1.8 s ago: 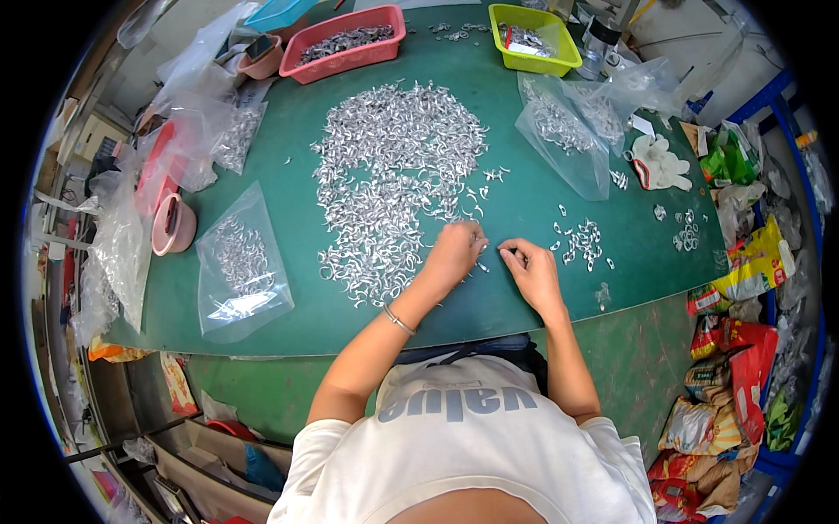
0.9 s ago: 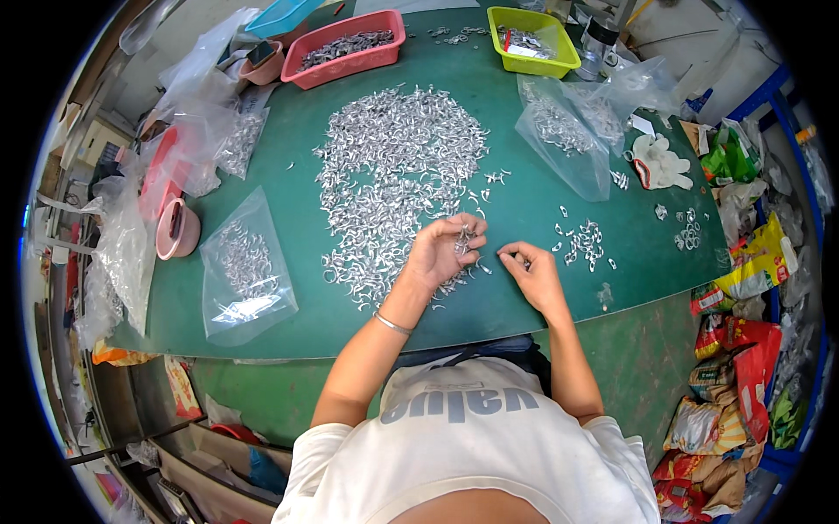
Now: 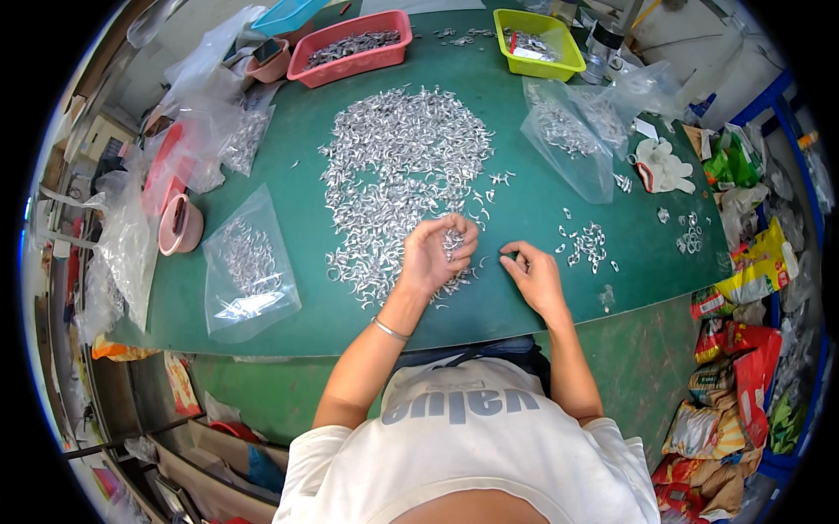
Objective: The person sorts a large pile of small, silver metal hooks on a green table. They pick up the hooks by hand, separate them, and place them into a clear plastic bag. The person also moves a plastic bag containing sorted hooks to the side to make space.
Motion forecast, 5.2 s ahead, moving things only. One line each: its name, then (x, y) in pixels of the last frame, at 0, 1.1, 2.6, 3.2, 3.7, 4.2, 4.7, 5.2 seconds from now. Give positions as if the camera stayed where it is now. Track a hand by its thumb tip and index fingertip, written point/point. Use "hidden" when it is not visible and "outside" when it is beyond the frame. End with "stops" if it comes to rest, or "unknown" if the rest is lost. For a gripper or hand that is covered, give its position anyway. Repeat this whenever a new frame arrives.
handful of small silver hooks: (452, 242) (448, 250) (411, 268) (403, 274) (401, 275) (403, 277) (429, 271) (424, 271)
left hand: (448, 219)/(456, 230) (460, 231)/(472, 234) (410, 250)/(410, 221) (397, 242)/(401, 239) (391, 244)/(397, 248) (394, 247)/(405, 243) (429, 235)/(445, 248) (424, 239)/(442, 249)
right hand: (506, 260)/(508, 253) (480, 276)/(485, 267) (476, 246)/(473, 247) (457, 251)/(460, 248) (474, 232)/(461, 245) (449, 247)/(449, 239) (452, 249)/(448, 246) (448, 246)/(443, 240)

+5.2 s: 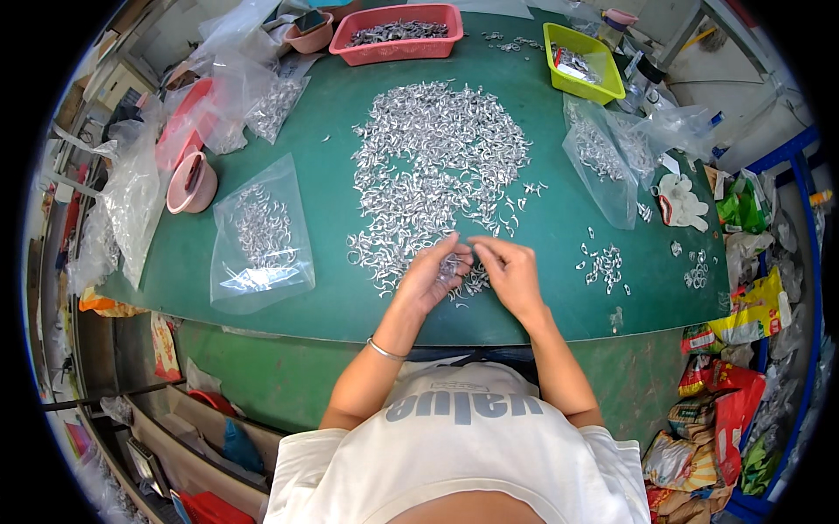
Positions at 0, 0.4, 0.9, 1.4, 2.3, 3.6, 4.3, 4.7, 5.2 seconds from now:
handful of small silver hooks: (448, 267) (440, 271) (431, 265) (430, 270) (428, 273) (449, 278) (449, 277) (435, 284) (435, 284)
left hand: (454, 235)/(469, 248) (445, 240)/(459, 243) (433, 237)/(448, 236) (433, 240)/(450, 242) (432, 245)/(449, 237) (456, 255)/(473, 250) (453, 254)/(470, 247) (441, 248)/(458, 250) (441, 250)/(457, 252)
right hand: (480, 247)/(475, 239) (472, 259)/(477, 254) (470, 254)/(472, 243) (467, 254)/(470, 245) (499, 269)/(502, 262) (516, 236)/(499, 230) (481, 257)/(480, 253) (475, 269)/(480, 262) (488, 264)/(489, 259)

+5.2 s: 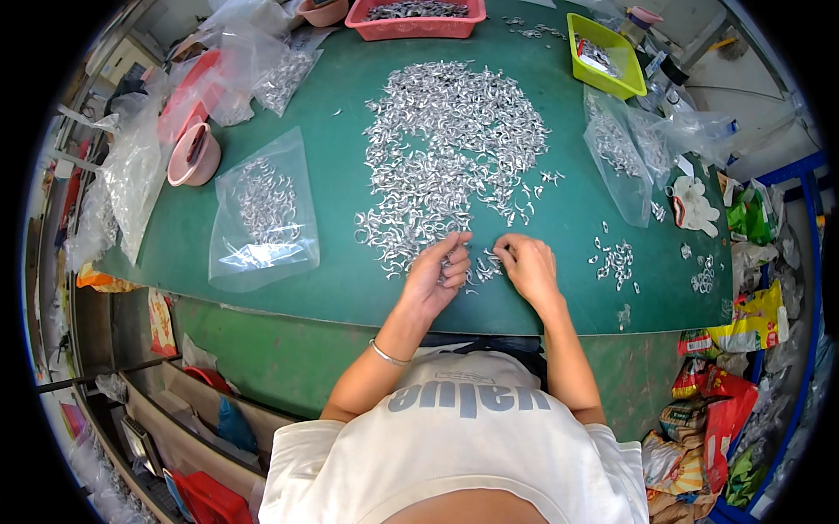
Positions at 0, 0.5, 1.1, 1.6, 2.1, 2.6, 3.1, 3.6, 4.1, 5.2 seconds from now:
handful of small silver hooks: (443, 269) (443, 270) (460, 264) (445, 266) (458, 266) (445, 267) (448, 271) (444, 271) (439, 273) (419, 309)
small bunch of silver hooks: hidden hidden (530, 258) (525, 253) (520, 248) (528, 249) (605, 263) (576, 248) hidden hidden
left hand: (452, 234)/(468, 236) (451, 235)/(468, 237) (466, 236)/(483, 240) (450, 233)/(452, 253) (459, 234)/(476, 242) (455, 233)/(469, 228) (455, 235)/(472, 240) (454, 235)/(470, 244) (447, 239)/(463, 248) (430, 272)/(446, 286)
right hand: (498, 251)/(500, 245) (508, 255)/(510, 245) (500, 253)/(497, 247) (495, 250)/(496, 242) (493, 244)/(492, 243) (514, 252)/(520, 246) (590, 253)/(590, 256) (588, 237)/(582, 235) (569, 248)/(575, 254) (515, 274)/(521, 266)

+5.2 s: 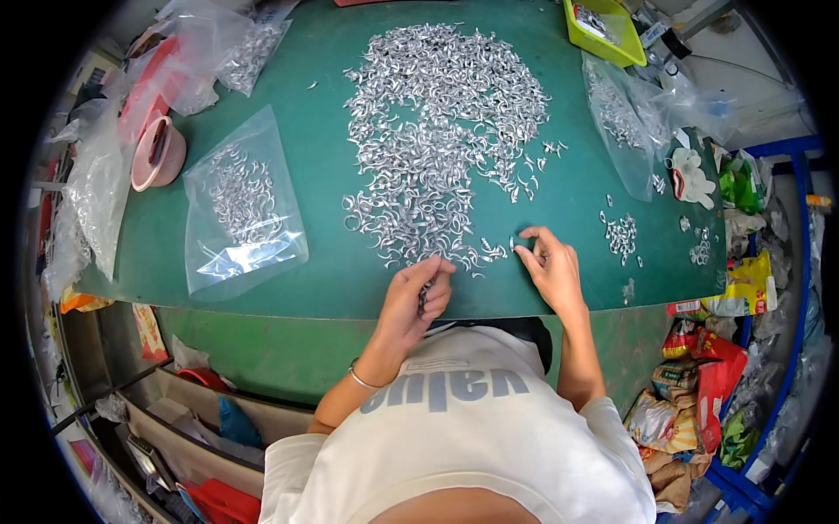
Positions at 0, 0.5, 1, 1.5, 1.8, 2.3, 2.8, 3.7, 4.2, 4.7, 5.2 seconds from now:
handful of small silver hooks: (423, 297) (454, 303) (465, 308) (469, 301) (467, 307) (456, 308) (453, 307) (449, 307) (471, 316) (465, 308) (453, 306)
small bunch of silver hooks: hidden (540, 276) (529, 247) (554, 252) (551, 245) (547, 236) (546, 235) (521, 245) (506, 253) (545, 249) (630, 146)
left hand: (432, 256)/(451, 270) (461, 267)/(484, 267) (479, 273)/(494, 276) (474, 268)/(491, 283) (470, 273)/(484, 295) (462, 272)/(474, 295) (460, 271)/(470, 296) (454, 272)/(466, 293) (486, 287)/(502, 299) (483, 277)/(504, 282) (467, 276)/(485, 280)
right hand: (520, 251)/(526, 243) (510, 267)/(506, 260) (513, 247)/(513, 238) (555, 238)/(546, 240) (501, 256)/(506, 250) (524, 235)/(521, 237) (551, 219)/(538, 227) (533, 213)/(528, 232) (505, 216)/(508, 221) (546, 216)/(546, 220) (642, 139)/(623, 129)

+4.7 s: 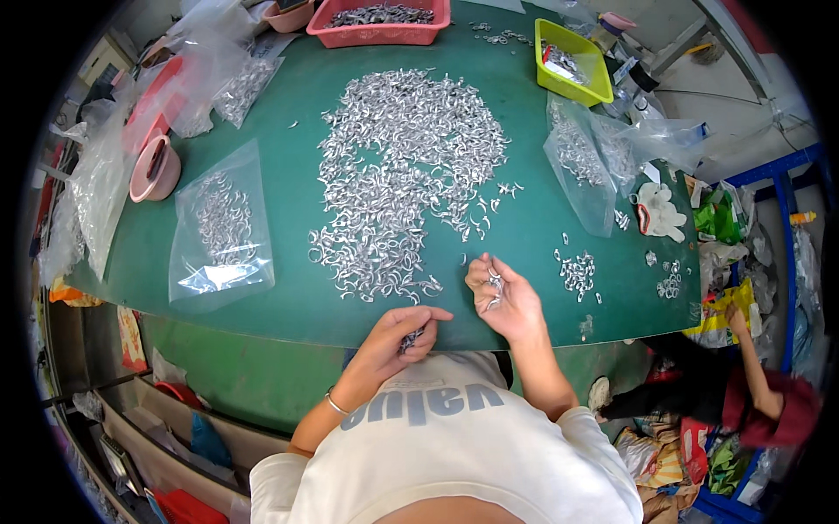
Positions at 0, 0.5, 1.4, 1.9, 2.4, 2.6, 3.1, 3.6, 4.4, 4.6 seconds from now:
handful of small silver hooks: (410, 339) (400, 338) (376, 327) (384, 334) (395, 364) (401, 371) (415, 340) (414, 310) (409, 328) (410, 329)
small bunch of silver hooks: (494, 287) (591, 184) hidden hidden hidden hidden hidden hidden hidden hidden
left hand: (427, 311)/(449, 317) (414, 310)/(432, 315) (374, 295)/(391, 294) (386, 302)/(401, 303) (398, 335)/(412, 333) (404, 342)/(419, 340) (421, 311)/(434, 312) (425, 282)/(440, 287) (419, 298)/(436, 301) (417, 300)/(434, 300)
right hand: (496, 255)/(494, 259) (603, 175)/(586, 168) (446, 202)/(455, 173) (463, 275)/(454, 253) (407, 180)/(405, 172) (412, 179)/(408, 172) (516, 157)/(512, 154) (628, 220)/(628, 209) (465, 280)/(460, 258) (458, 251)/(456, 234)

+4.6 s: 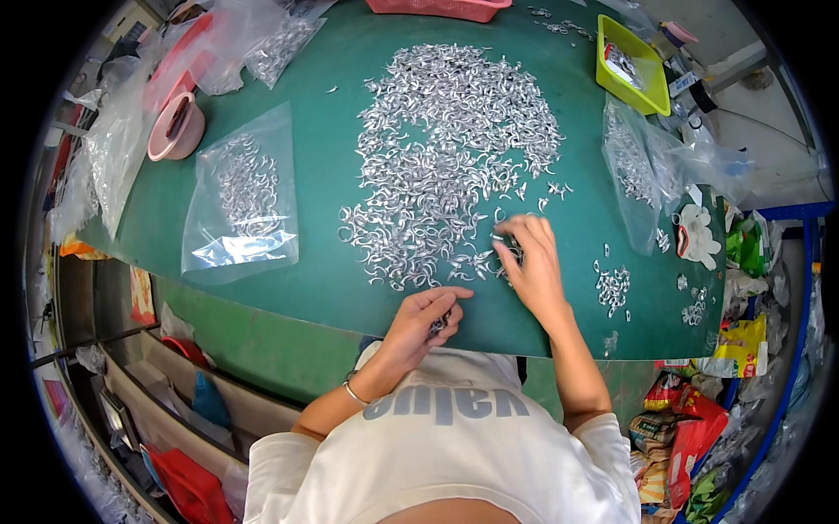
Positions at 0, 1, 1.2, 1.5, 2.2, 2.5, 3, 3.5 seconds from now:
right hand: (500, 248)/(501, 230) (574, 275)/(579, 262) (517, 278)/(516, 260) (508, 278)/(509, 263) (519, 252)/(522, 244) (526, 239)/(527, 236) (543, 251)/(526, 223) (539, 261)/(528, 228)

